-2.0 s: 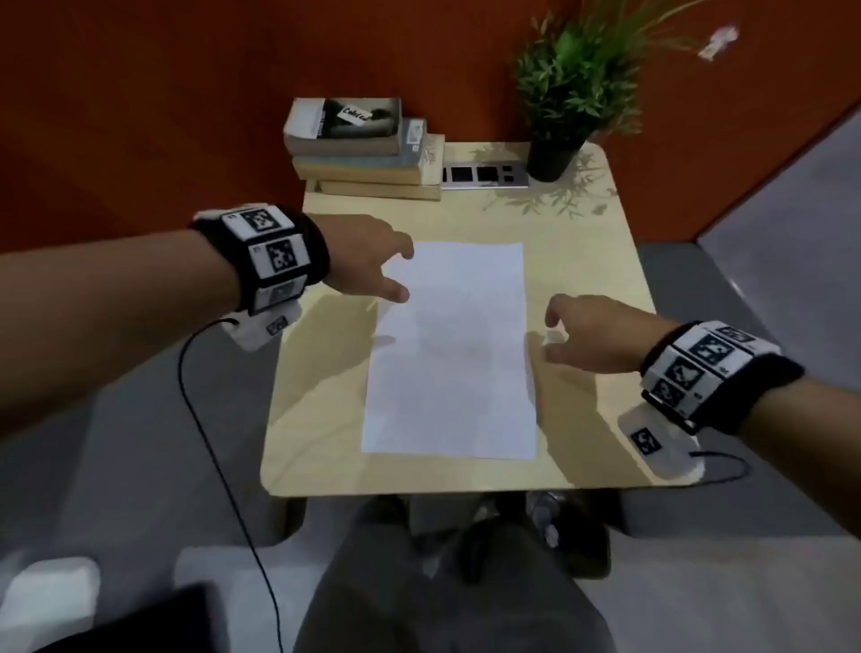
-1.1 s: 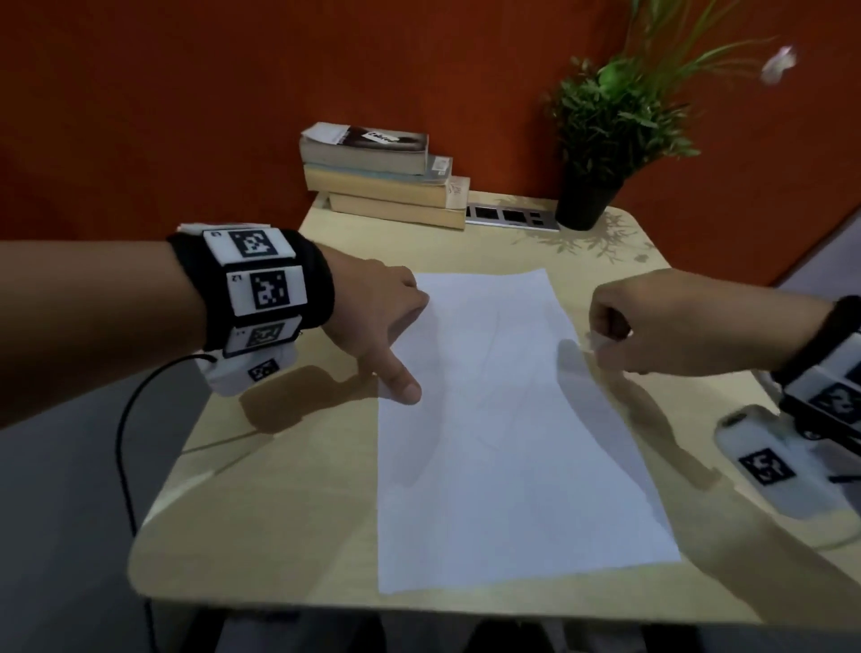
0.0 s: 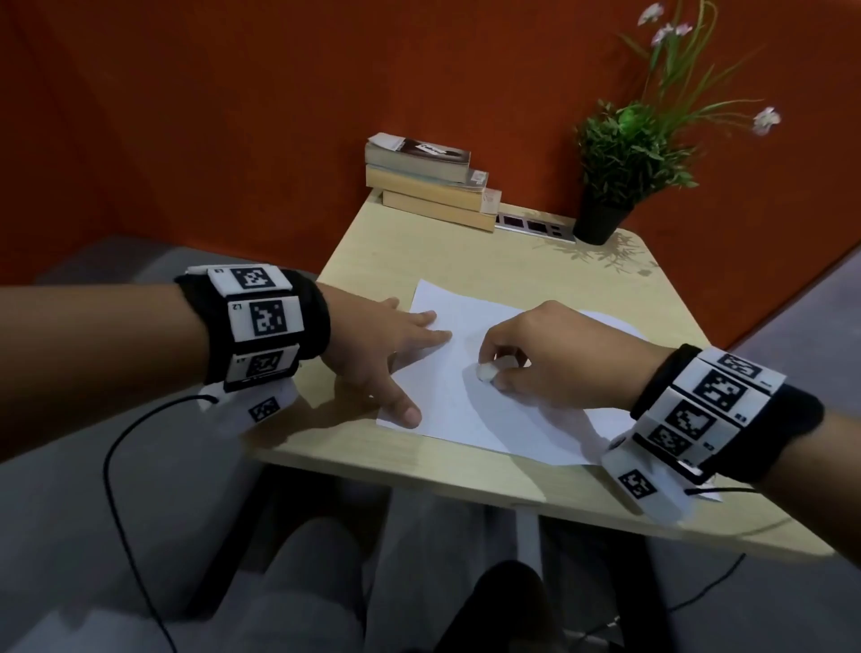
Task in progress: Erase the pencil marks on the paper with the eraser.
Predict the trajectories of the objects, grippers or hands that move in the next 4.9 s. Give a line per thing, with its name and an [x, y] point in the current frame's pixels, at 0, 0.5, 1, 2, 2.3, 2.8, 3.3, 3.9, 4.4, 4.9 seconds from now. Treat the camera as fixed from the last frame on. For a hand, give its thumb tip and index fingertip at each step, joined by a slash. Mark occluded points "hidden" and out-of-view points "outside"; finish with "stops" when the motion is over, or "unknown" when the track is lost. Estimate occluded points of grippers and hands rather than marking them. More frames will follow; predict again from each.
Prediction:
white sheet of paper: [525, 380] [528, 381] [528, 381] [528, 381] [528, 381] [550, 449] [548, 475] [543, 489] stops
small white eraser: [487, 370] [471, 369] [461, 371] [453, 378] [453, 375] [533, 402] [511, 366] [492, 349] [480, 361] [471, 366]
left hand: [419, 420]/[444, 327] [418, 424]/[443, 322] [415, 426]/[443, 322] [416, 426]/[442, 323] [415, 425]/[443, 322] [394, 381]/[430, 293] [444, 416]/[471, 321] stops
right hand: [496, 373]/[487, 367] [481, 367]/[493, 370] [471, 372]/[486, 375] [467, 380]/[490, 384] [470, 381]/[491, 386] [536, 399]/[544, 399] [519, 370]/[513, 363] [502, 354]/[510, 360] [491, 364]/[501, 370] [481, 366]/[503, 375]

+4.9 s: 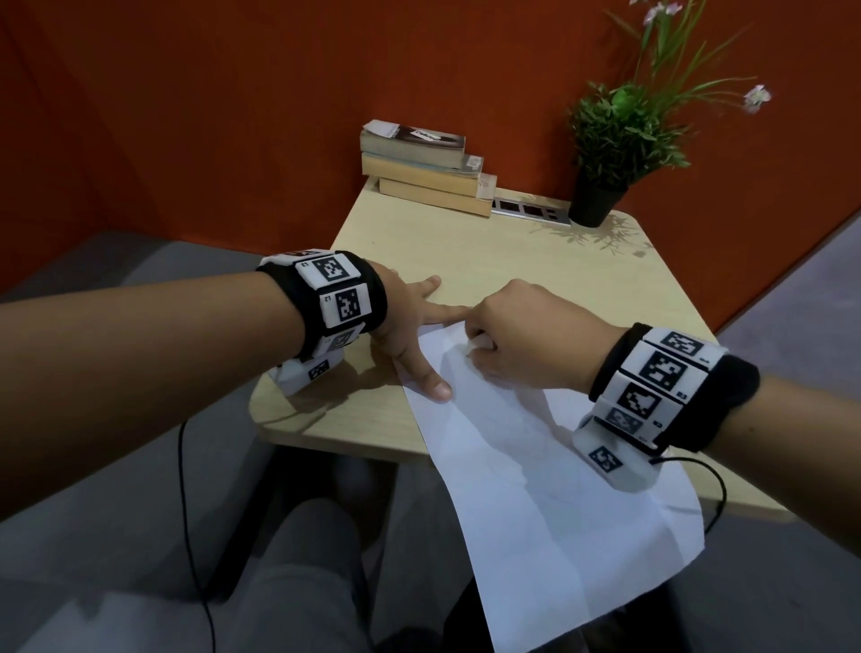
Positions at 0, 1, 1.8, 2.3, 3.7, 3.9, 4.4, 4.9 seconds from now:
white sheet of paper: [546, 463] [546, 463] [546, 450] [555, 457] [554, 451] [554, 451] [524, 451] [512, 454]
small white eraser: [475, 345] [476, 345] [521, 363] [475, 341] [479, 346] [479, 358] [510, 380] [498, 360]
left hand: [451, 398]/[472, 304] [452, 398]/[471, 306] [462, 395]/[471, 299] [444, 410]/[445, 313] [444, 413]/[438, 307] [444, 412]/[440, 308] [430, 401]/[434, 298] [437, 411]/[432, 312]
right hand: [484, 345]/[507, 352] [486, 350]/[504, 357] [521, 365]/[523, 364] [473, 343]/[478, 342] [491, 347]/[497, 357] [498, 359]/[503, 371] [510, 379]/[514, 378] [508, 358]/[505, 361]

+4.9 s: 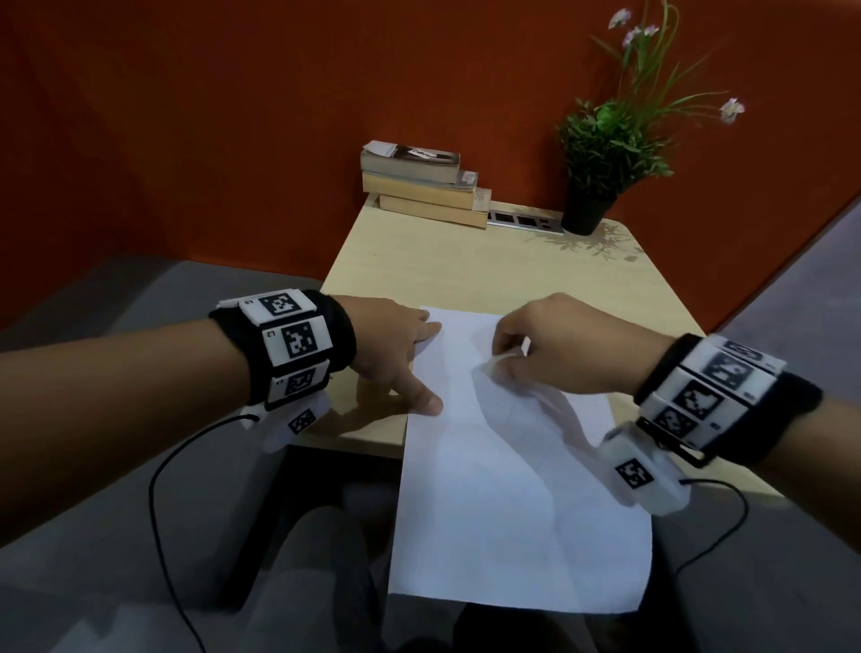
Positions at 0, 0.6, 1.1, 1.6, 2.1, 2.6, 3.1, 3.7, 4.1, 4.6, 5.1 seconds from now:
white sheet of paper: [513, 451] [511, 448] [511, 448] [511, 448] [511, 448] [511, 448] [512, 447] [495, 459] [496, 458] [496, 458] [488, 455]
small white eraser: [496, 362] [481, 331] [464, 339] [463, 335] [468, 330] [450, 345] [493, 347] [477, 334] [474, 336] [463, 350] [503, 339]
left hand: [440, 411]/[433, 320] [441, 409]/[440, 314] [446, 420]/[445, 316] [448, 418]/[443, 313] [448, 419]/[442, 314] [446, 419]/[445, 316] [449, 413]/[444, 304] [434, 413]/[452, 314] [434, 416]/[451, 313] [434, 421]/[454, 315] [434, 403]/[453, 307]
right hand: [506, 360]/[503, 363] [494, 333]/[500, 337] [471, 340]/[474, 342] [471, 333]/[474, 341] [477, 330]/[483, 335] [465, 341]/[472, 348] [495, 343]/[498, 344] [482, 335]/[480, 338] [490, 342]/[492, 351] [482, 354]/[496, 357] [508, 339]/[503, 327]

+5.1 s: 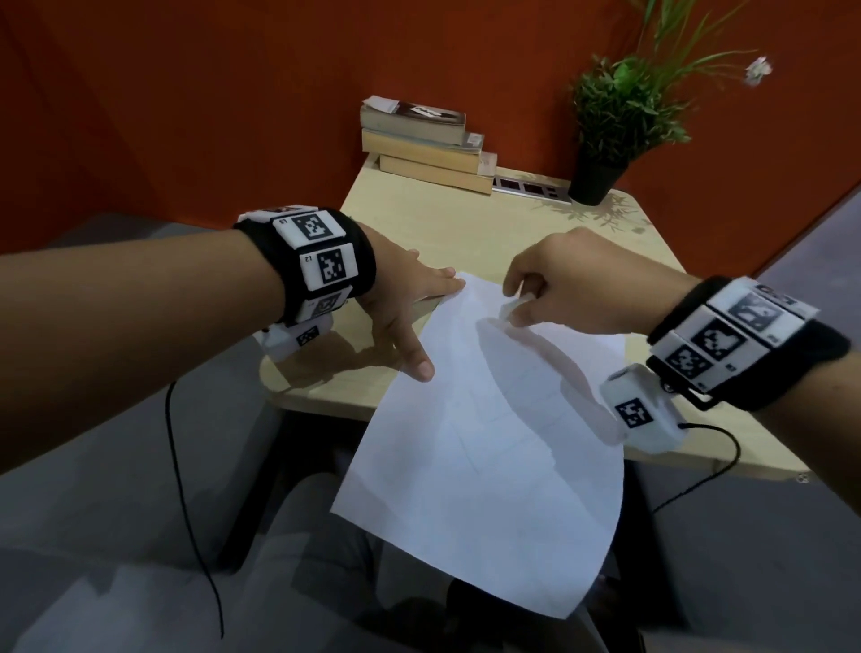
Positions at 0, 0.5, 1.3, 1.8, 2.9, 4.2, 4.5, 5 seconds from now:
small white eraser: [510, 308] [484, 321] [476, 309] [465, 330] [523, 363] [473, 335] stops
left hand: [438, 372]/[458, 275] [449, 388]/[468, 288] [448, 390]/[467, 287] [449, 392]/[465, 289] [456, 386]/[468, 295] [458, 391]/[467, 295] stops
right hand: [514, 308]/[510, 296] [499, 317]/[487, 312] [487, 310]/[482, 313] [473, 331]/[470, 325] [530, 365]/[524, 355] [478, 336]/[468, 328] [482, 340]/[472, 332] [487, 339]/[484, 350]

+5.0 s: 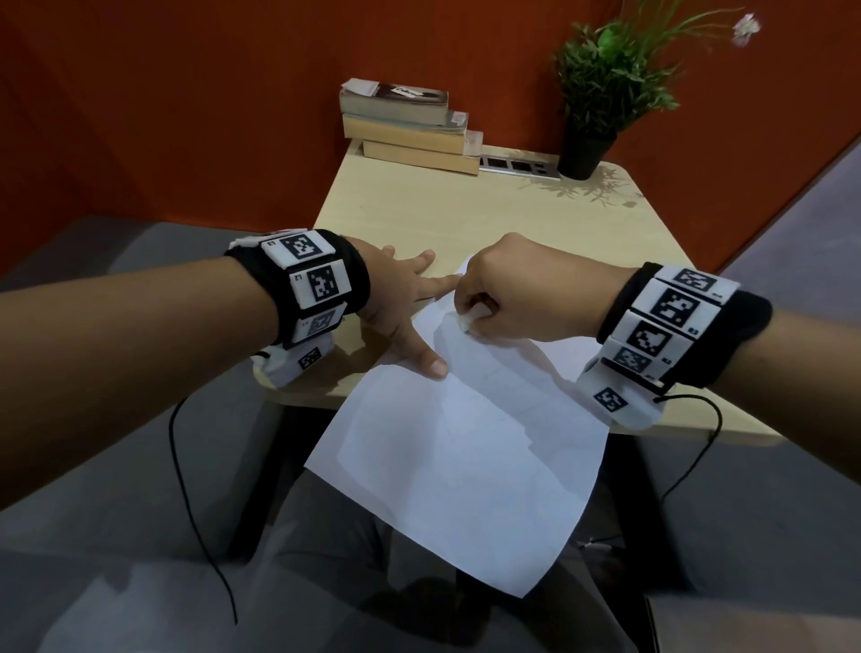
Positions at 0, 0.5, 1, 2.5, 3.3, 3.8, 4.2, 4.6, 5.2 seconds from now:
white sheet of paper: [470, 411] [470, 411] [470, 411] [609, 408] [565, 398] [558, 396] [558, 396] [532, 407] [531, 409]
small white eraser: [467, 319] [474, 321] [473, 337] [538, 320] [472, 316] [471, 311] [506, 283] [509, 323] [463, 307]
left hand: [451, 375]/[458, 275] [452, 375]/[458, 274] [453, 376]/[459, 276] [470, 373]/[454, 328] [461, 370]/[483, 281] [462, 370]/[475, 281] [458, 366]/[474, 272] [454, 361]/[476, 269] [458, 367]/[466, 271]
right hand: [479, 319]/[476, 330] [481, 324]/[473, 325] [482, 340]/[474, 343] [550, 314]/[542, 320] [480, 314]/[491, 320] [488, 307]/[505, 316] [512, 283]/[505, 285] [512, 322]/[511, 324] [473, 305]/[483, 312]

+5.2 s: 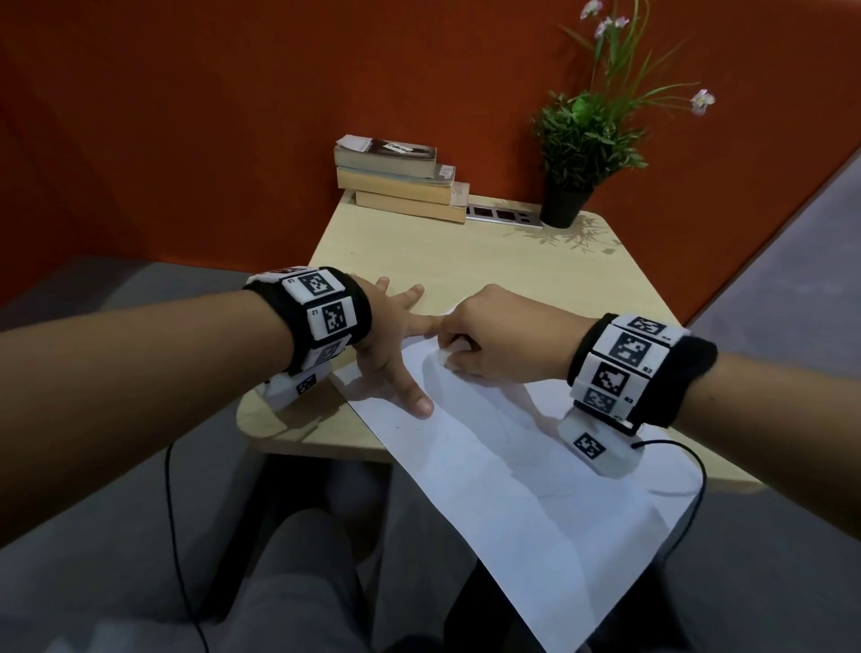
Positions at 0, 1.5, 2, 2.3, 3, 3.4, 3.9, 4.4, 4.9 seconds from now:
white sheet of paper: [514, 456] [507, 458] [444, 455] [441, 464] [443, 457] stops
small white eraser: [447, 354] [513, 371] [509, 386] [492, 347] [494, 350] [494, 348] [488, 364] [503, 344] [504, 353]
left hand: [440, 415]/[451, 317] [428, 408]/[451, 307] [452, 407]/[463, 329] [453, 413]/[459, 325] [438, 438]/[461, 328] [438, 438]/[461, 328] [438, 440]/[463, 330] [439, 436]/[463, 327] [443, 444]/[473, 334]
right hand: [457, 352]/[466, 358] [514, 372]/[514, 371] [520, 381]/[507, 373] [502, 344]/[492, 345] [505, 351]/[503, 361] [507, 350]/[517, 361] [508, 366]/[523, 367] [514, 345]/[507, 346] [515, 356]/[507, 358]

